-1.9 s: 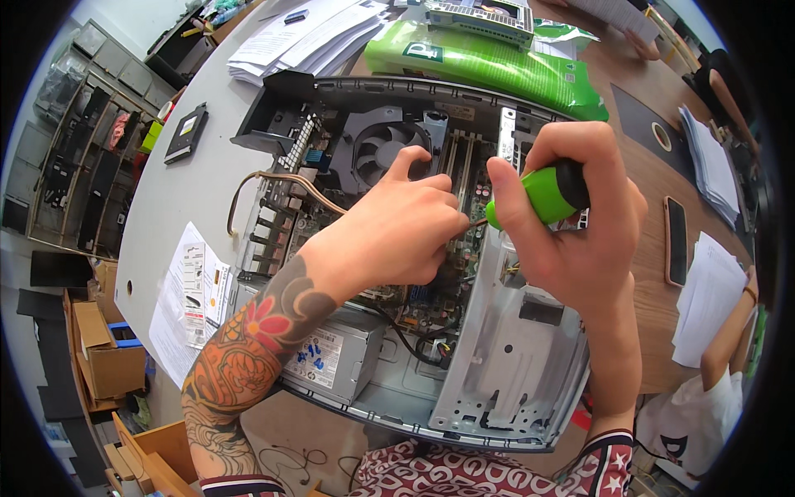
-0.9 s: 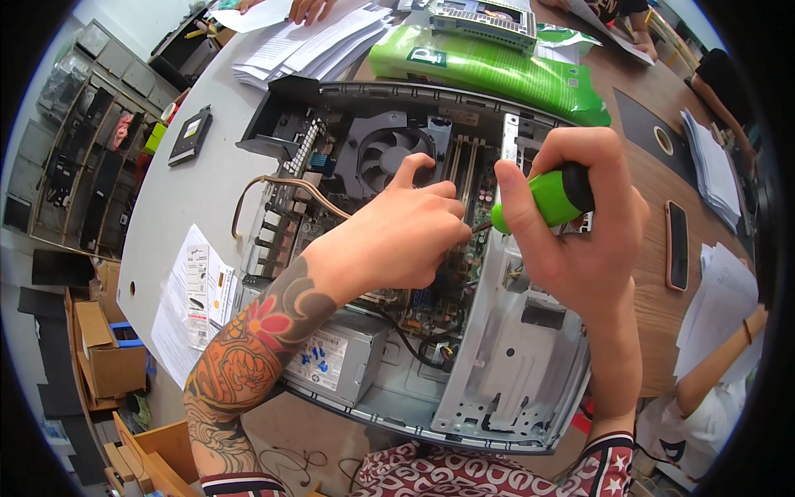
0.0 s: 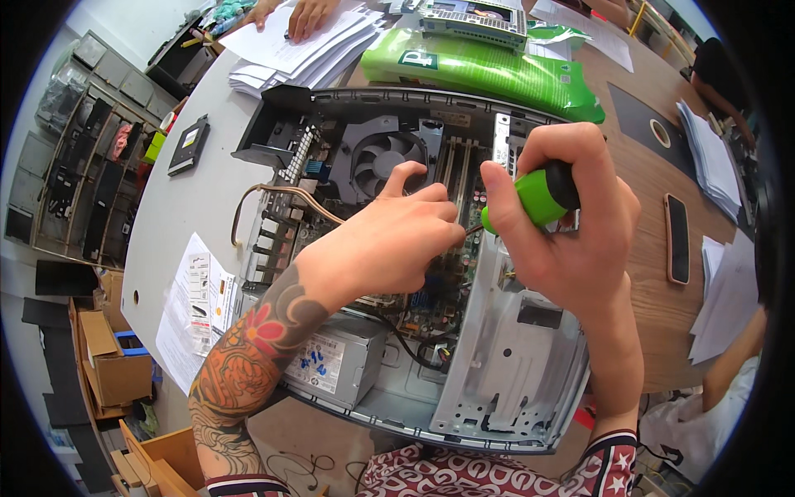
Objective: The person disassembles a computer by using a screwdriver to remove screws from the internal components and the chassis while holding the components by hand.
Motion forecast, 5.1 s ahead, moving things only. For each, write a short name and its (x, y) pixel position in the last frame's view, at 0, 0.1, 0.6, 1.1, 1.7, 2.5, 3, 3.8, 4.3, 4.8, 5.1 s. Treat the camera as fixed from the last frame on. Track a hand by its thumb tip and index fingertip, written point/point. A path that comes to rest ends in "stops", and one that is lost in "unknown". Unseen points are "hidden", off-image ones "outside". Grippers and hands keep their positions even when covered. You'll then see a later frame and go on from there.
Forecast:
green and black screwdriver: (527, 201) (527, 200) (529, 201) (527, 201) (519, 201) (526, 202) (620, 162) (662, 151) (633, 145) (496, 42) (556, 40)
left hand: (417, 249)/(440, 245) (417, 249)/(439, 245) (424, 246)/(434, 245) (429, 246)/(438, 242) (422, 258)/(433, 248) (421, 255)/(434, 250) (430, 254)/(434, 244) (432, 257)/(441, 241) (428, 253)/(435, 245) (440, 257)/(450, 245) (440, 263)/(444, 258)
right hand: (492, 171)/(529, 157) (492, 172)/(530, 157) (493, 170)/(530, 156) (493, 170)/(529, 157) (485, 179)/(519, 169) (489, 177)/(524, 166) (597, 112)/(654, 97) (633, 96)/(669, 81) (581, 93)/(641, 78) (433, 36)/(441, 9) (483, 10)/(519, 49)

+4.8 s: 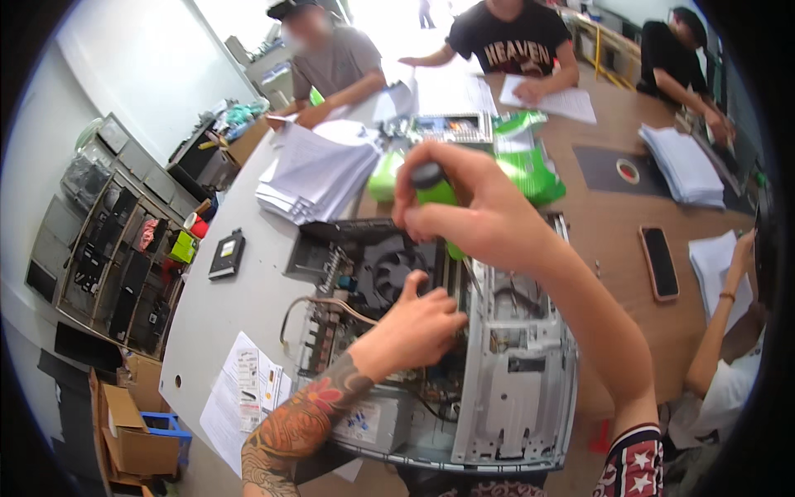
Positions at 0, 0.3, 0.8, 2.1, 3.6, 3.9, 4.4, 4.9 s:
green and black screwdriver: (442, 201) (478, 187) (456, 190) (487, 237) (489, 237) (498, 232) (493, 241) (493, 242)
left hand: (448, 337)/(453, 326) (448, 342)/(451, 337) (466, 336)/(470, 330) (441, 333)/(443, 329) (456, 330)/(458, 324) (468, 329)/(465, 326) (476, 333)/(470, 326) (486, 330)/(483, 327)
right hand: (406, 209)/(409, 185) (432, 181)/(459, 197) (415, 196)/(447, 207) (466, 181)/(466, 199) (464, 194)/(474, 200) (474, 182)/(481, 195) (476, 200)/(485, 208) (478, 193)/(489, 203)

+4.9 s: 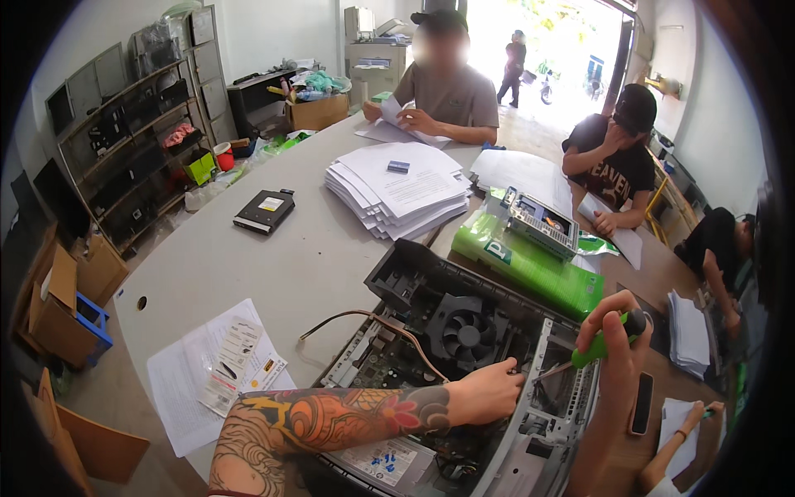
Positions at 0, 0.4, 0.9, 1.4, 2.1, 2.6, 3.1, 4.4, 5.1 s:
left hand: (496, 407)/(493, 404) (481, 407)/(492, 399) (469, 414)/(484, 401) (485, 408)/(483, 405) (475, 412)/(478, 407) (473, 411)/(485, 402) (488, 407)/(487, 402) (487, 402)/(481, 398) (488, 409)/(482, 402)

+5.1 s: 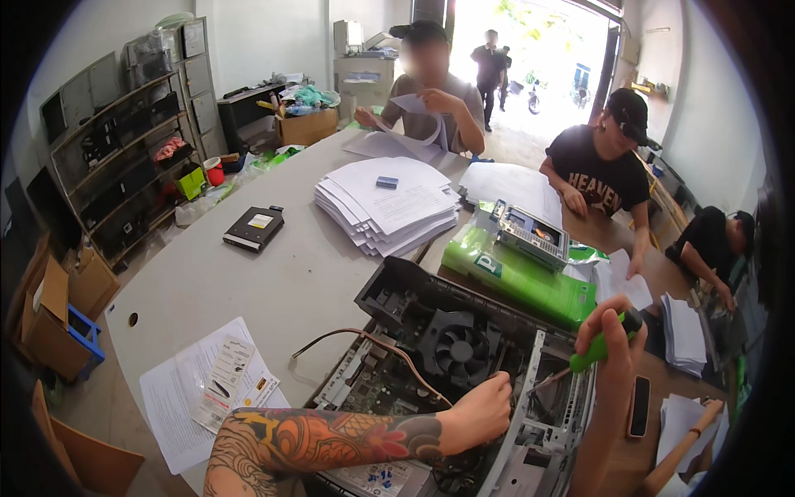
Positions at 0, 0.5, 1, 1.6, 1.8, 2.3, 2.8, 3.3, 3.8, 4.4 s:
left hand: (484, 422)/(477, 416) (487, 420)/(478, 417) (484, 418)/(480, 412) (484, 417)/(479, 409) (481, 420)/(476, 413) (470, 426)/(474, 417) (475, 425)/(474, 418) (467, 424)/(479, 412) (464, 421)/(473, 410) (470, 417)/(475, 411)

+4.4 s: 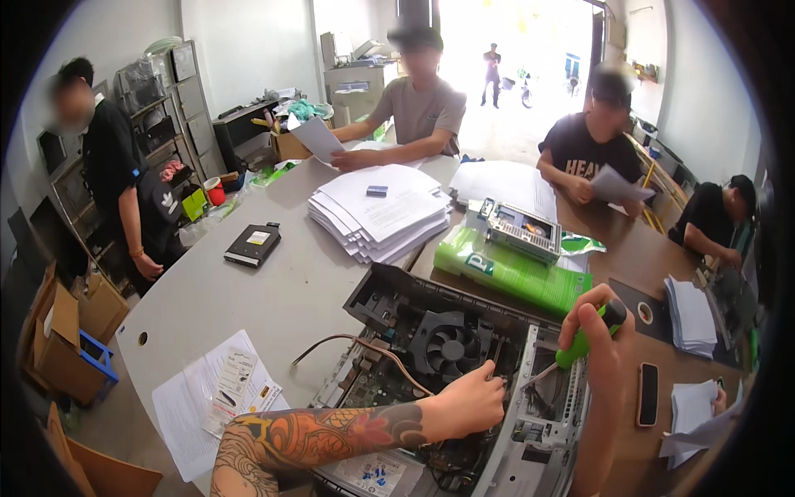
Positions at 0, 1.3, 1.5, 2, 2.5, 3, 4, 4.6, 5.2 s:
left hand: (472, 415)/(476, 409) (464, 420)/(472, 409) (464, 419)/(471, 410) (458, 421)/(473, 407) (457, 423)/(472, 414) (475, 415)/(481, 410) (465, 427)/(478, 413) (468, 425)/(484, 416) (475, 419)/(484, 413)

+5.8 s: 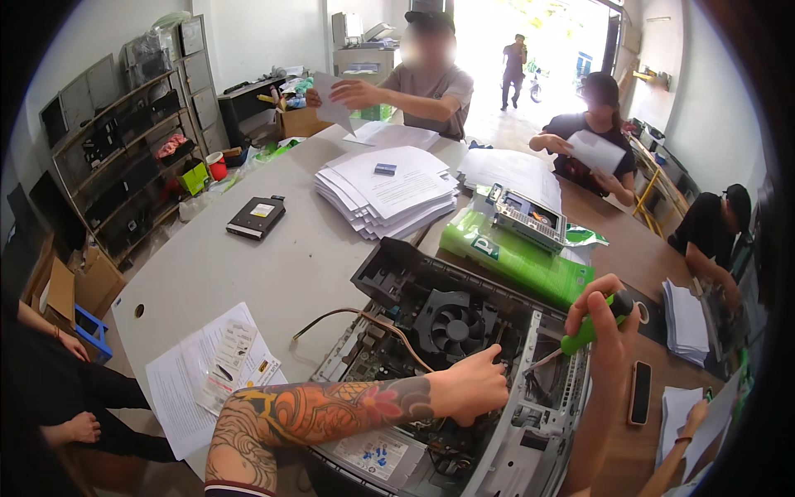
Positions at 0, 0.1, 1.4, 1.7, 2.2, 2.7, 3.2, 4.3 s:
green and black screwdriver: (584, 333) (582, 333) (581, 336) (580, 335) (586, 335) (583, 335) (580, 332) (547, 278)
left hand: (466, 406)/(476, 400) (464, 406)/(476, 400) (457, 401)/(468, 394) (461, 397)/(469, 393) (461, 401)/(472, 392) (463, 406)/(474, 393) (464, 396)/(477, 384) (458, 328)/(463, 318)
right hand: (592, 294)/(582, 304) (591, 293)/(582, 303) (586, 298)/(579, 306) (588, 297)/(578, 306) (590, 296)/(580, 305) (616, 289)/(589, 305) (621, 290)/(583, 298) (524, 250)/(533, 268)

